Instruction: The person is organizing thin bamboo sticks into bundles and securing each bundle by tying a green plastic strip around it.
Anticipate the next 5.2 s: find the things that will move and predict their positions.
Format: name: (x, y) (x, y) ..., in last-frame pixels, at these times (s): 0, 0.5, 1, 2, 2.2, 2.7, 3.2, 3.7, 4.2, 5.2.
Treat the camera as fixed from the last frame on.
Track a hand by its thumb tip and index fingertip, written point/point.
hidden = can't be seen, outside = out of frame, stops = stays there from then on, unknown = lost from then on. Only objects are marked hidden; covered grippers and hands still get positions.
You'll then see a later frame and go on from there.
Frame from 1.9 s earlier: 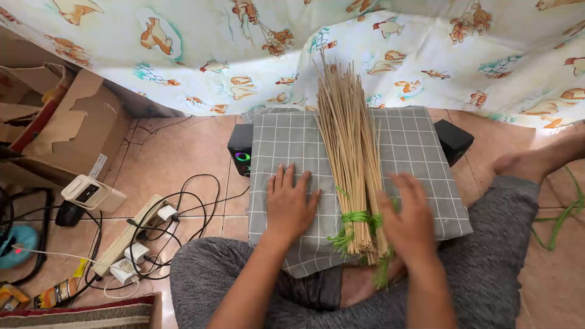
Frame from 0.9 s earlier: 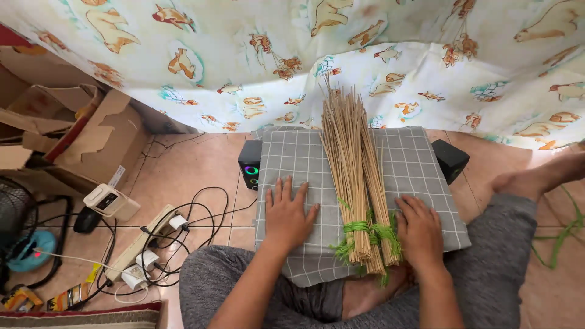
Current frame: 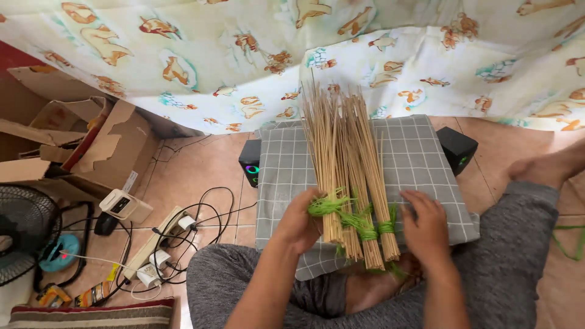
bundle of thin bamboo sticks: (324, 166) (316, 157) (266, 152) (275, 138) (288, 140) (306, 161) (230, 152) (194, 196) (196, 201) (191, 170)
green plastic strip: (327, 206) (357, 232) (334, 241) (337, 232) (345, 234) (344, 238) (319, 218) (335, 218) (382, 224) (387, 208)
left hand: (326, 192)/(326, 195) (346, 220)/(352, 200) (326, 192)/(324, 177) (325, 187)/(323, 179) (326, 192)/(327, 183) (333, 200)/(334, 185) (292, 177)/(289, 165) (287, 195)/(278, 182) (259, 194)/(256, 188) (260, 178)/(262, 174)
right hand: (403, 208)/(399, 194) (361, 247)/(362, 208) (352, 251)/(348, 237) (349, 247)/(345, 226) (347, 240)/(350, 208) (343, 248)/(334, 230) (388, 223)/(390, 208) (360, 232)/(361, 216) (487, 205)/(482, 206) (383, 217)/(381, 199)

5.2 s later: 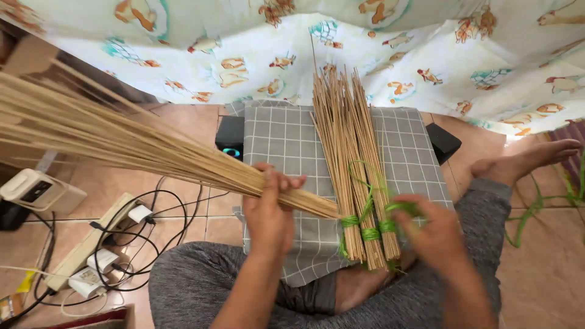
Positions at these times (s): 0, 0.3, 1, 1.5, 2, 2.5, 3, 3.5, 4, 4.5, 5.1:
bundle of thin bamboo sticks: (174, 157) (252, 152) (292, 166) (315, 169) stops
bundle of thin bamboo sticks: (375, 169) (375, 169) (375, 169) (375, 169) (375, 169) (375, 169) (375, 169) (375, 169) (375, 169) (374, 169) (391, 171)
green plastic strip: (395, 207) (437, 180) (407, 182) (409, 187) (407, 182) stops
green plastic strip: (388, 226) (388, 226) (388, 226) (388, 226) (388, 226) (388, 226) (388, 226) (388, 226) (388, 226) (388, 219) (406, 223)
left hand: (273, 173)/(273, 168) (312, 194)/(313, 189) (311, 178)/(299, 176) (322, 200)/(294, 174) (324, 194)/(303, 171) (238, 185)/(224, 185) (237, 178)/(232, 178) (236, 178)/(230, 178) (235, 176)/(229, 178) (281, 187)/(280, 182) (303, 194)/(303, 190)
right hand: (398, 217)/(396, 199) (441, 176)/(446, 167) (401, 189)/(412, 172) (400, 194)/(411, 175) (393, 197)/(403, 178) (410, 204)/(413, 178) (407, 204)/(410, 182) (408, 201)/(410, 183) (410, 197)/(419, 178) (386, 223)/(395, 200) (415, 230)/(416, 201)

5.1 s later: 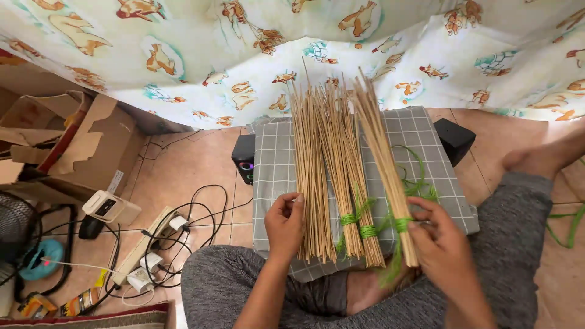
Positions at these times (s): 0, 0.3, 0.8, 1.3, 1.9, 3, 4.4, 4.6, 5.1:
bundle of thin bamboo sticks: (388, 174) (410, 168) (318, 169) (261, 156) (242, 160) (293, 156) (217, 151) (222, 156) (177, 166)
green plastic strip: (402, 225) (438, 240) (361, 233) (337, 231) (302, 221) (316, 250) (329, 234) (343, 245) (372, 252)
left hand: (299, 200)/(301, 197) (296, 198)/(299, 197) (353, 188)/(353, 180) (319, 186)/(320, 167) (289, 174)/(289, 169) (322, 191)/(318, 183) (292, 177)/(292, 168) (305, 186)/(307, 182) (228, 160)/(236, 156)
right hand: (411, 231)/(410, 202) (449, 249)/(445, 216) (385, 226)/(360, 216) (358, 249)/(354, 225) (334, 263)/(327, 256) (327, 273)/(345, 268) (324, 247)/(329, 219) (332, 249)/(333, 209) (362, 258)/(365, 254)

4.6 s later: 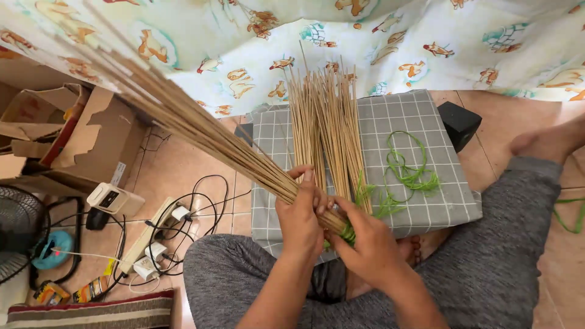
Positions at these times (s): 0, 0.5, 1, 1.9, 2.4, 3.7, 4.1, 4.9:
bundle of thin bamboo sticks: (224, 146) (177, 157) (269, 172) (286, 167) (287, 164) hidden hidden hidden
bundle of thin bamboo sticks: (353, 159) (353, 159) (353, 159) (353, 159) (353, 159) (375, 173) (391, 179) (238, 129)
green plastic strip: (347, 234) (379, 241) (431, 164) (390, 174) (399, 188) stops
green plastic strip: (379, 208) (379, 208) (379, 208) (379, 208) (379, 208) (404, 238) (432, 261) (351, 216)
left hand: (308, 175)/(310, 171) (228, 151)/(237, 146) (290, 183)/(294, 189) (292, 178)/(275, 161) (296, 172)/(277, 155) (308, 188)/(284, 160) (304, 180)/(283, 154) (324, 180)/(328, 158)
right hand: (336, 239)/(338, 198) (367, 247)/(370, 242) (412, 158)/(424, 146) (380, 179)/(392, 165) (395, 169)/(409, 155) (407, 255)/(426, 203) (438, 289)/(448, 221) (372, 223)/(360, 206)

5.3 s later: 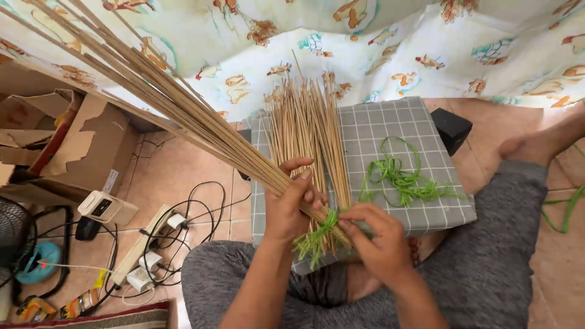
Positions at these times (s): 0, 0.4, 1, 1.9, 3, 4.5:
bundle of thin bamboo sticks: (219, 142) (210, 132) (286, 135) (226, 135) (158, 184) (283, 179)
green plastic strip: (325, 226) (321, 210) (325, 236) (331, 231) (496, 229) (386, 169)
left hand: (306, 175)/(309, 161) (289, 156)/(289, 149) (320, 179)/(322, 168) (302, 183)/(296, 162) (223, 173)/(228, 171) (326, 207)/(330, 209)
right hand: (343, 228)/(342, 219) (326, 245)/(325, 241) (337, 238)/(336, 239) (328, 244)/(322, 210) outside/(578, 223) (378, 182)/(392, 170)

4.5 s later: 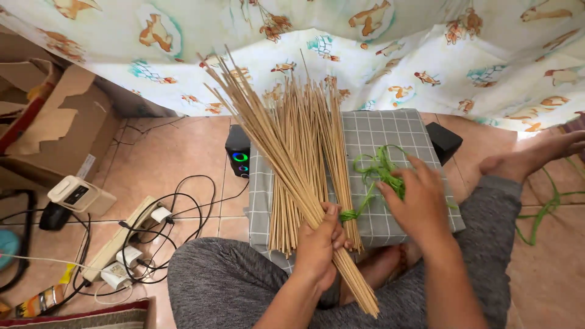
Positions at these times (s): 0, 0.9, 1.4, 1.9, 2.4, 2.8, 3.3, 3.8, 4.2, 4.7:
bundle of thin bamboo sticks: (291, 178) (278, 159) (294, 165) (296, 168) (299, 170) hidden hidden hidden hidden hidden
bundle of thin bamboo sticks: (340, 169) (340, 169) (340, 169) (340, 169) (341, 173) (336, 171) (354, 175) (359, 172) (358, 171) (307, 147)
green plastic strip: (388, 175) (401, 175) stops
green plastic strip: (348, 215) (348, 215) (348, 215) (348, 215) (348, 216) (351, 213) (368, 227) (373, 229) (375, 231) (358, 238)
left hand: (333, 209)/(336, 211) (305, 191)/(304, 174) (305, 171)/(302, 170) (303, 181)/(288, 156) (318, 186)/(304, 162) (320, 192)/(308, 165) (331, 197)/(313, 166) (330, 198)/(315, 163) (340, 178)/(327, 159) (345, 174)/(341, 174)
right hand: (382, 187)/(395, 177) (322, 269)/(333, 219) (349, 254)/(351, 221) (355, 248)/(359, 219) (350, 218)/(356, 201) (346, 216)/(360, 182) (356, 223)/(364, 196) (367, 235)/(372, 197) (371, 237)/(376, 199) (378, 242)/(372, 199)

